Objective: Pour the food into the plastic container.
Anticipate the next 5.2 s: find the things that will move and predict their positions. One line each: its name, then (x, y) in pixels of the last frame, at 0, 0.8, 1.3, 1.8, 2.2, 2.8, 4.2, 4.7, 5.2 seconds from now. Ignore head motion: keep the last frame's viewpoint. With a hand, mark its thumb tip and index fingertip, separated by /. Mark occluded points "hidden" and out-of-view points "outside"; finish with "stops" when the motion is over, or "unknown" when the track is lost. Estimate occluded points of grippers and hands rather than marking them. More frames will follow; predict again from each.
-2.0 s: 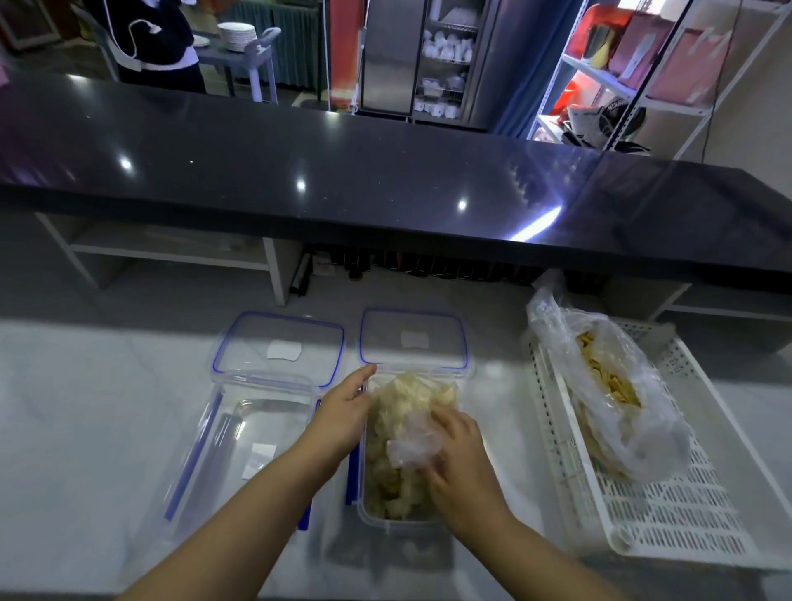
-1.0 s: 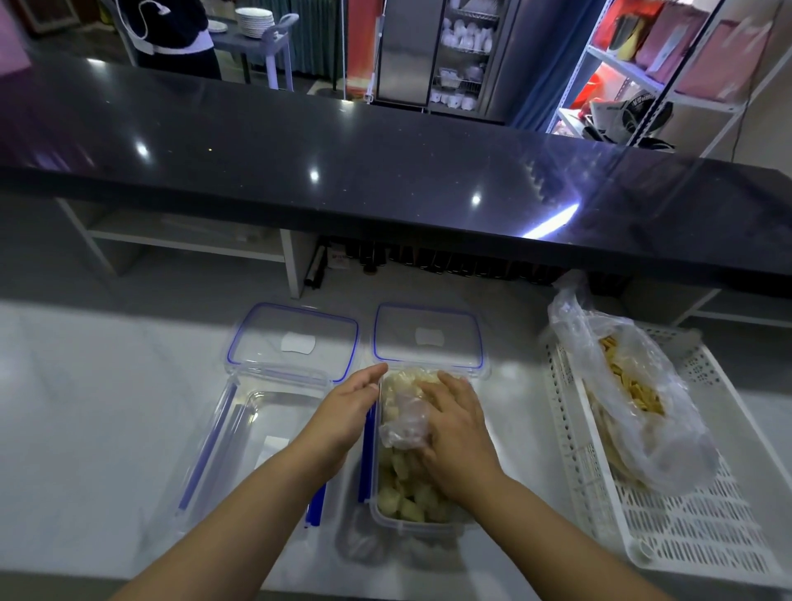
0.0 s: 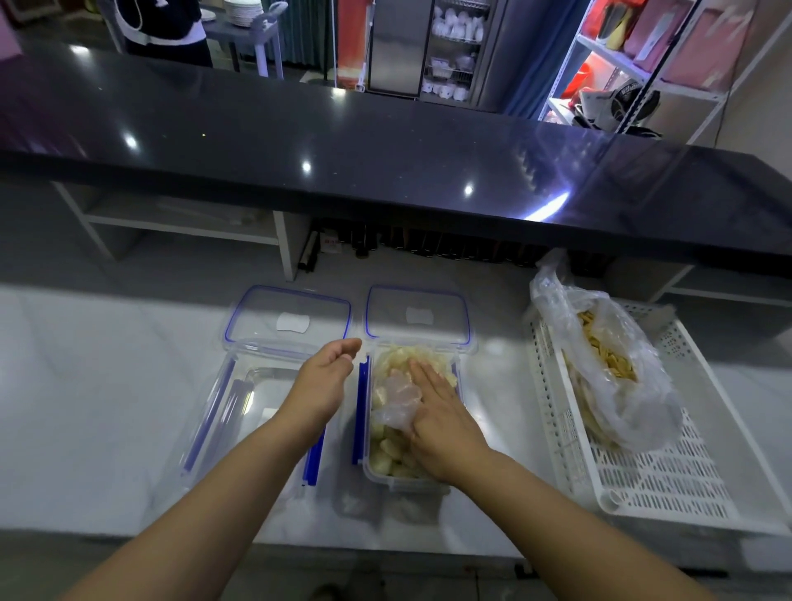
small crumpled clear plastic bag: (396, 401) (393, 459) (381, 389) (444, 350) (466, 348) (376, 400) (387, 444) (477, 398) (781, 358)
left hand: (346, 358)/(359, 337) (342, 380)/(360, 362) (333, 380)/(355, 367) (353, 362)/(373, 351) (358, 327)/(379, 318) (319, 328)/(335, 319) (331, 329)/(348, 324) (387, 323)/(406, 321) (580, 312)/(606, 312)
right hand: (394, 415)/(396, 367) (418, 447)/(390, 396) (394, 404)/(383, 353) (437, 331)/(425, 344) (469, 322)/(457, 324) (384, 403)/(375, 360) (393, 442)/(390, 396) (471, 393)/(462, 378) (783, 349)/outside

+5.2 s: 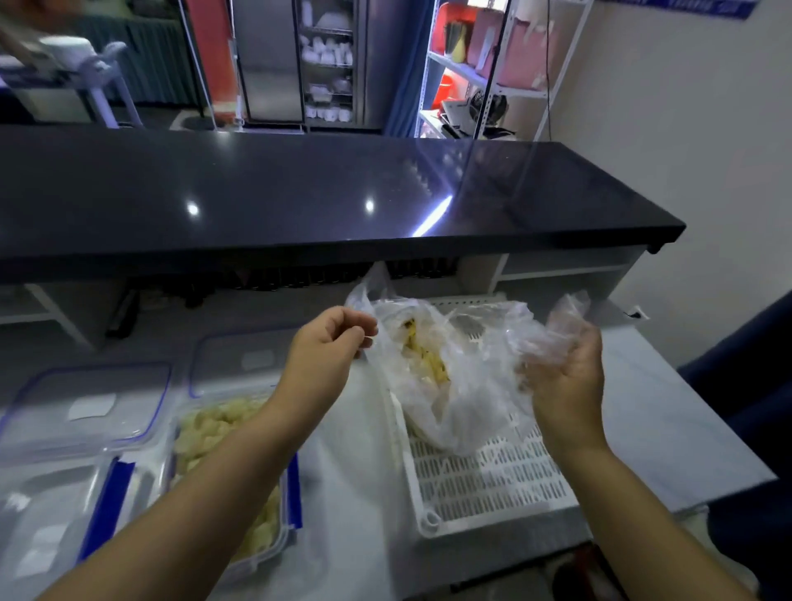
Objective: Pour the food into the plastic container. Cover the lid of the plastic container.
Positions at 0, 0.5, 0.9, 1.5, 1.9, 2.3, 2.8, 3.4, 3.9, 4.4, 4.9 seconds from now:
small crumpled clear plastic bag: (535, 337) (491, 326) (486, 327) (484, 331) (485, 325) stops
clear lid with blue rim and label: (251, 359) (251, 359) (251, 359) (251, 359) (251, 359) (251, 359) (257, 358) (189, 332) (222, 428) (226, 466) (241, 453)
left hand: (356, 332)/(377, 326) (397, 323)/(419, 317) (392, 323)/(412, 315) (383, 323)/(406, 317) (252, 375)/(274, 365) (29, 434)/(50, 419) outside/(9, 416) (85, 404)/(91, 390) (146, 456)/(138, 439) (160, 491)/(156, 484) (172, 476)/(170, 463)
right hand: (533, 328)/(548, 320) (485, 326)/(482, 298) (489, 355)/(484, 318) (490, 355)/(478, 330) (463, 300)/(450, 300) (270, 356)/(265, 357) (291, 385)/(294, 378) (247, 364)/(243, 366) (266, 458)/(256, 448) (257, 497)/(261, 488) (259, 464)/(292, 424)

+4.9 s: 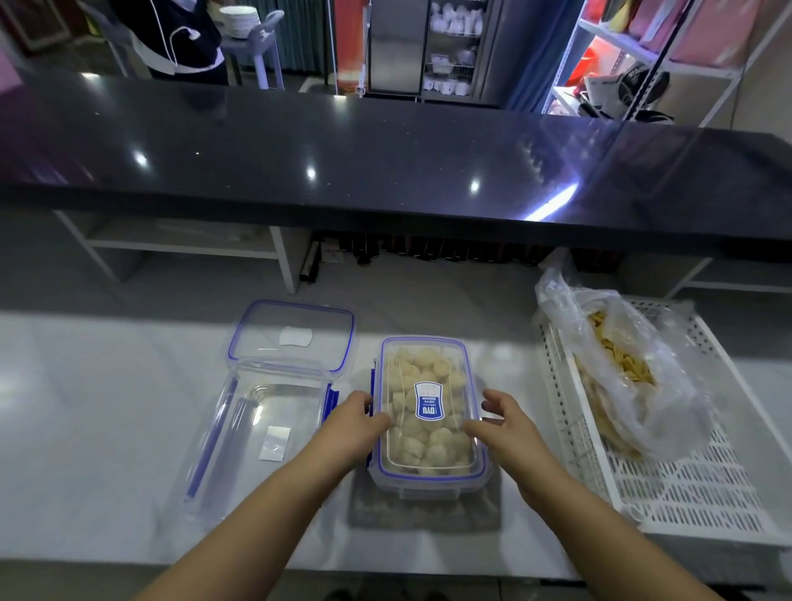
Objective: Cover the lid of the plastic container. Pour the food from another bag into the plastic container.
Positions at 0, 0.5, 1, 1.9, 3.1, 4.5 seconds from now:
clear lid with blue rim and label: (427, 405) (435, 403) (439, 397) (442, 380) stops
clear container of pale round food pieces: (427, 421) (435, 416) (438, 409) (443, 393) stops
plastic bag of yellow food sticks: (626, 366) (626, 366) (626, 366) (626, 366) (682, 326) (228, 423)
left hand: (391, 411)/(380, 400) (406, 406)/(388, 377) (402, 399)/(411, 370) (517, 350)/(515, 291) (594, 261)/(599, 252) (160, 387)/(176, 323)
right hand: (460, 419)/(478, 391) (463, 401)/(474, 387) (468, 397)/(470, 377) (626, 365)/(624, 340) (778, 230)/outside (210, 329)/(177, 326)

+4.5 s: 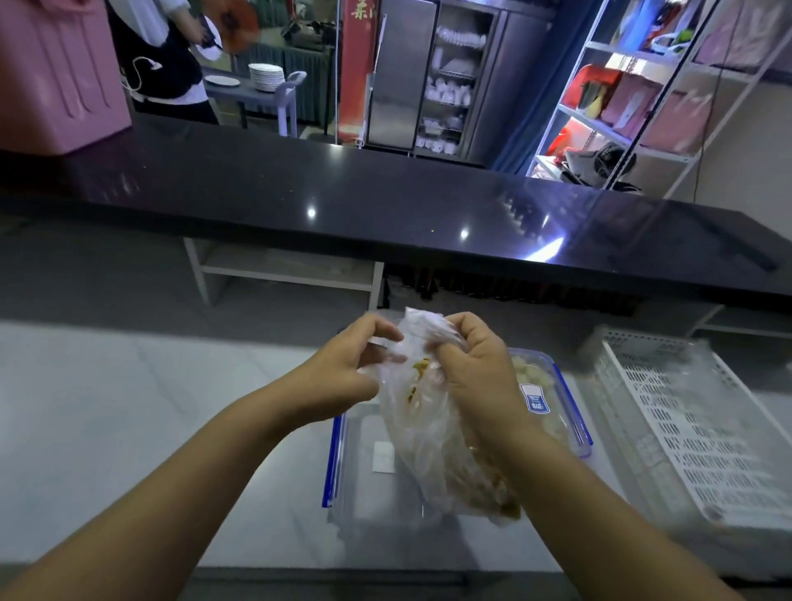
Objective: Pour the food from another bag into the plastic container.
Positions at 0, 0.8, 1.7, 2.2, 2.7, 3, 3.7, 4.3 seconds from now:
plastic bag of yellow food sticks: (443, 419) (419, 433) (413, 434) (417, 431) (396, 416) (367, 413) (377, 412) (368, 410)
left hand: (397, 388)/(408, 337) (335, 348)/(346, 366) (351, 413)/(369, 403) (344, 407)/(365, 404) (317, 386)/(330, 382) (280, 381)/(305, 370) (361, 369)/(347, 293) (315, 337)/(322, 344)
right hand: (433, 343)/(424, 338) (428, 391)/(416, 370) (456, 425)/(439, 405) (468, 393)/(470, 401) (431, 315)/(431, 322) (402, 300)/(401, 306) (381, 298)/(378, 299) (383, 437)/(393, 414)

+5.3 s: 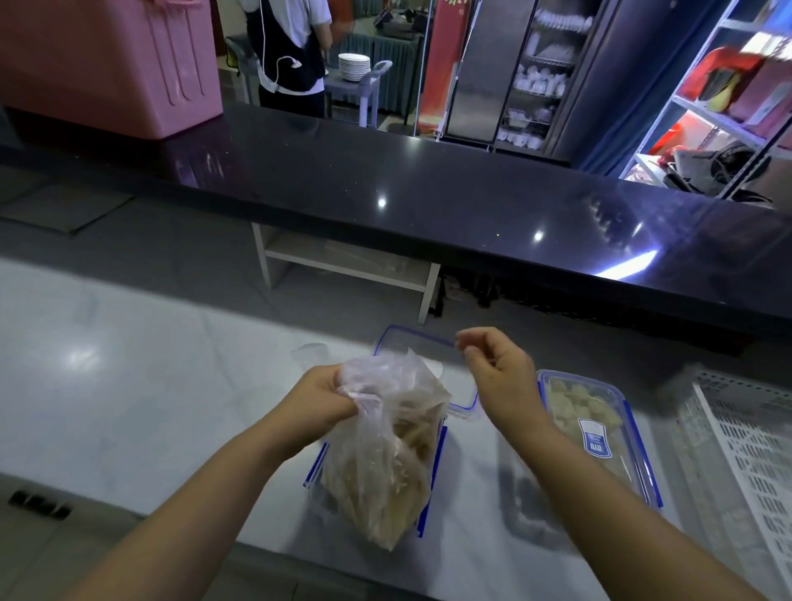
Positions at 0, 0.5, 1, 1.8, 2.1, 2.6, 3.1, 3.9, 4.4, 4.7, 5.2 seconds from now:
plastic bag of yellow food sticks: (386, 440) (381, 451) (390, 429) (396, 421) (376, 431) (374, 435) (388, 429) (419, 413) (439, 393) (432, 396) (434, 417)
left hand: (364, 409)/(385, 386) (362, 439)/(389, 423) (368, 391)/(377, 369) (371, 354)/(377, 347) (358, 366)/(366, 365) (361, 374)/(364, 372) (380, 396)/(386, 376) (385, 424)/(397, 394) (392, 396)/(410, 382) (388, 397)/(396, 380) (398, 455)/(406, 357)
right hand: (465, 351)/(452, 337) (437, 379)/(432, 370) (443, 347)/(443, 351) (456, 334)/(457, 332) (386, 466)/(393, 417) (389, 476)/(392, 469) (448, 412)/(447, 423) (480, 364)/(484, 376) (497, 338)/(505, 346) (482, 346)/(489, 353) (496, 376)/(495, 337)

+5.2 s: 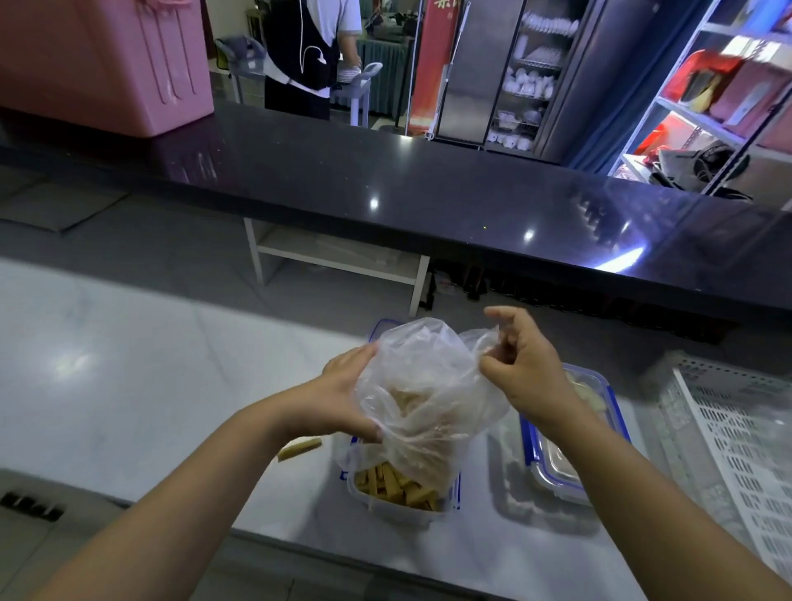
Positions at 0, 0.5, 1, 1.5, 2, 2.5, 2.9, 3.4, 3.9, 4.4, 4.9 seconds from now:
plastic bag of yellow food sticks: (423, 399) (420, 424) (419, 426) (430, 424) (427, 411) (418, 427) (412, 433) (413, 428) (424, 429) (416, 402) (379, 387)
left hand: (389, 435)/(396, 343) (425, 437)/(421, 410) (412, 450)/(409, 440) (427, 445)/(432, 418) (429, 414)/(420, 407) (405, 439)/(406, 433) (412, 425)/(416, 402) (406, 405)/(411, 392) (422, 412)/(418, 397) (387, 368)/(382, 373) (353, 348)/(366, 335)
right hand: (482, 359)/(480, 321) (442, 410)/(437, 399) (455, 387)/(450, 391) (474, 377)/(479, 384) (472, 355)/(472, 354) (420, 397)/(406, 375) (425, 400)/(419, 366) (430, 383)/(417, 363) (471, 345)/(454, 365) (456, 338)/(445, 326) (401, 387)/(397, 356)

